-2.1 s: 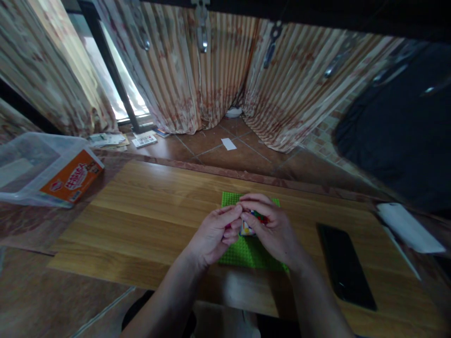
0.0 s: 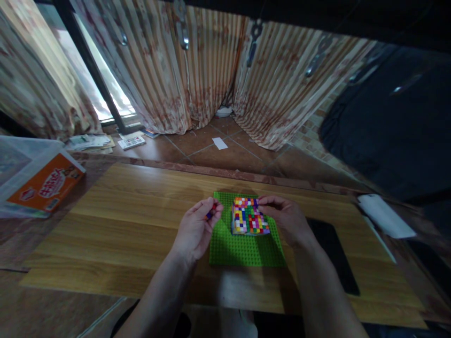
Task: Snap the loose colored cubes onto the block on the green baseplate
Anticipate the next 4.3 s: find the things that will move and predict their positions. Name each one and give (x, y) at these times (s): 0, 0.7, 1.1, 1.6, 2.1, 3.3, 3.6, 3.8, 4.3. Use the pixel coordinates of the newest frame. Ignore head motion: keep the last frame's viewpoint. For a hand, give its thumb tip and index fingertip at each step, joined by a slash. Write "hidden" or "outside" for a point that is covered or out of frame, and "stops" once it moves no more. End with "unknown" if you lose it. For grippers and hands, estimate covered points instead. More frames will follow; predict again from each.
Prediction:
handful of small colored cubes: (211, 213) (219, 210) (224, 210) (217, 221) (215, 220) (213, 214) (214, 212) (213, 212) (211, 210)
left hand: (213, 200)/(216, 202) (221, 207)/(221, 201) (229, 206)/(225, 206) (225, 204)/(228, 208) (220, 205)/(224, 205) (203, 193)/(220, 197) (196, 191)/(220, 193) (194, 191)/(220, 192) (207, 200)/(216, 190)
right hand: (257, 206)/(259, 204) (261, 197)/(261, 196) (234, 211)/(231, 207) (248, 202)/(243, 201) (258, 207)/(255, 205) (254, 207)/(257, 203) (240, 211)/(238, 212) (214, 224)/(212, 221) (240, 207)/(243, 205)

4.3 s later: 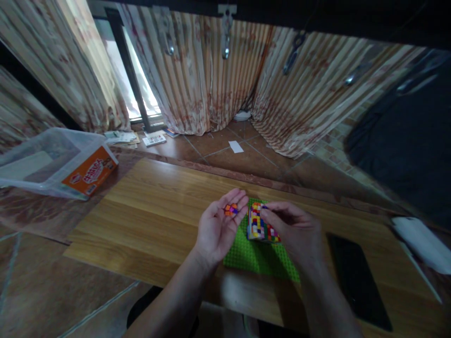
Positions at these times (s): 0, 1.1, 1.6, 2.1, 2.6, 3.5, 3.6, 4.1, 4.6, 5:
handful of small colored cubes: (231, 210) (231, 216) (230, 215) (231, 214) (234, 215) (239, 218) (240, 219) (241, 218) (230, 211) (230, 214)
left hand: (227, 201)/(237, 192) (233, 207)/(237, 201) (231, 205)/(237, 201) (232, 203)/(240, 200) (232, 202)/(244, 201) (232, 198)/(252, 198) (233, 198)/(252, 198) (233, 198)/(251, 202) (231, 202)/(238, 195) (233, 205)/(235, 197)
right hand: (262, 211)/(264, 210) (275, 212)/(269, 206) (278, 204)/(275, 200) (271, 206)/(267, 205) (289, 199)/(282, 198) (249, 218)/(240, 214) (249, 219)/(240, 215) (268, 208)/(259, 209) (295, 201)/(290, 200) (284, 206)/(279, 203)

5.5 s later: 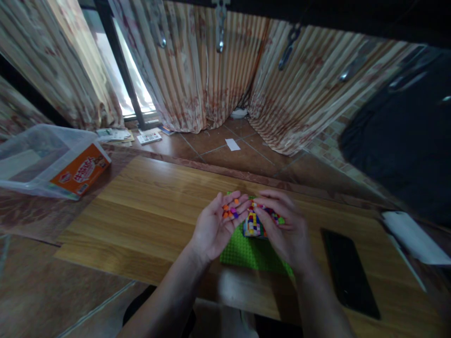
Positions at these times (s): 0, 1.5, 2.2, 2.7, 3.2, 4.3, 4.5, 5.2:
handful of small colored cubes: (230, 209) (222, 213) (222, 213) (228, 212) (227, 209) (225, 211) stops
left hand: (223, 194)/(240, 195) (219, 197)/(229, 197) (219, 196)/(230, 197) (218, 190)/(237, 195) (215, 190)/(237, 191) (217, 191)/(234, 196) stops
right hand: (259, 209)/(252, 203) (266, 208)/(264, 208) (264, 207)/(264, 208) (250, 213)/(246, 213) (238, 213)/(234, 213) (263, 209)/(255, 209) (263, 209)/(255, 210) (262, 203)/(259, 203)

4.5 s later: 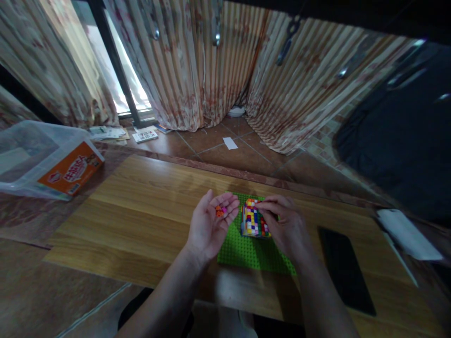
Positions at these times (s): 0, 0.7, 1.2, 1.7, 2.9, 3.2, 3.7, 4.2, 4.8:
handful of small colored cubes: (221, 211) (221, 211) (221, 211) (227, 213) (221, 217) (220, 218) hidden hidden (237, 212)
left hand: (213, 191)/(230, 195) (213, 191)/(230, 196) (212, 190)/(230, 195) (214, 189)/(237, 194) (227, 209)/(226, 202) (227, 207)/(229, 202) (230, 209)/(232, 201) (233, 209)/(236, 204) (239, 209)/(243, 202)
right hand: (261, 208)/(253, 209) (260, 202)/(257, 202) (259, 202)/(254, 202) (242, 213)/(234, 211) (256, 207)/(255, 208) (258, 206)/(255, 208) (256, 207)/(255, 209) (283, 196)/(281, 194) (240, 214)/(234, 208)

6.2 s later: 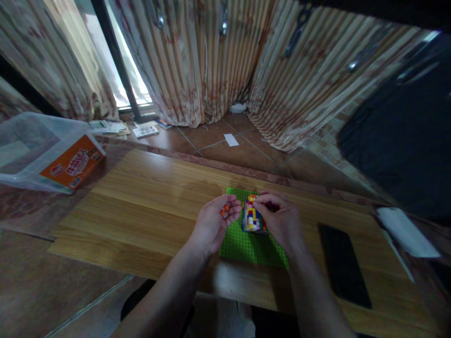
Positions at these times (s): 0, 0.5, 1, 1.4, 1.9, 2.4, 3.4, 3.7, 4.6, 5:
left hand: (230, 197)/(236, 199) (226, 192)/(238, 197) (227, 190)/(241, 196) (233, 197)/(240, 199) (247, 207)/(252, 207) (255, 210)/(262, 212) (242, 198)/(247, 201) (221, 184)/(241, 190) (237, 199)/(241, 200) (250, 211)/(257, 208)
right hand: (254, 201)/(254, 204) (256, 202)/(255, 202) (236, 209)/(230, 205) (268, 195)/(262, 193) (254, 203)/(247, 202) (257, 200)/(252, 198) (265, 193)/(259, 192) (252, 205)/(245, 202) (275, 198)/(273, 197) (255, 206)/(252, 204)

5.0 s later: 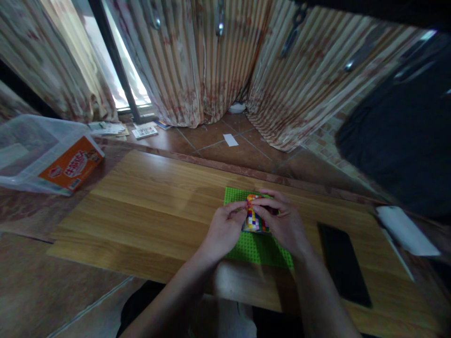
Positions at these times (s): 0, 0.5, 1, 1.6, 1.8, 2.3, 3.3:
multicolored cube block: (258, 215) (258, 215) (258, 215) (275, 212) (273, 214) (269, 229) (283, 312)
green studded baseplate: (256, 236) (256, 236) (256, 236) (262, 228) (262, 232) (260, 247) (267, 336)
left hand: (248, 211)/(256, 208) (248, 214)/(258, 207) (248, 215)/(255, 206) (264, 218)/(251, 197) (256, 212)/(247, 199) (251, 220)/(241, 204) (246, 251)/(245, 237)
right hand: (254, 206)/(251, 204) (252, 204)/(254, 204) (254, 206)/(255, 206) (278, 189)/(264, 194) (275, 194)/(260, 194) (267, 200)/(255, 199) (291, 235)/(267, 226)

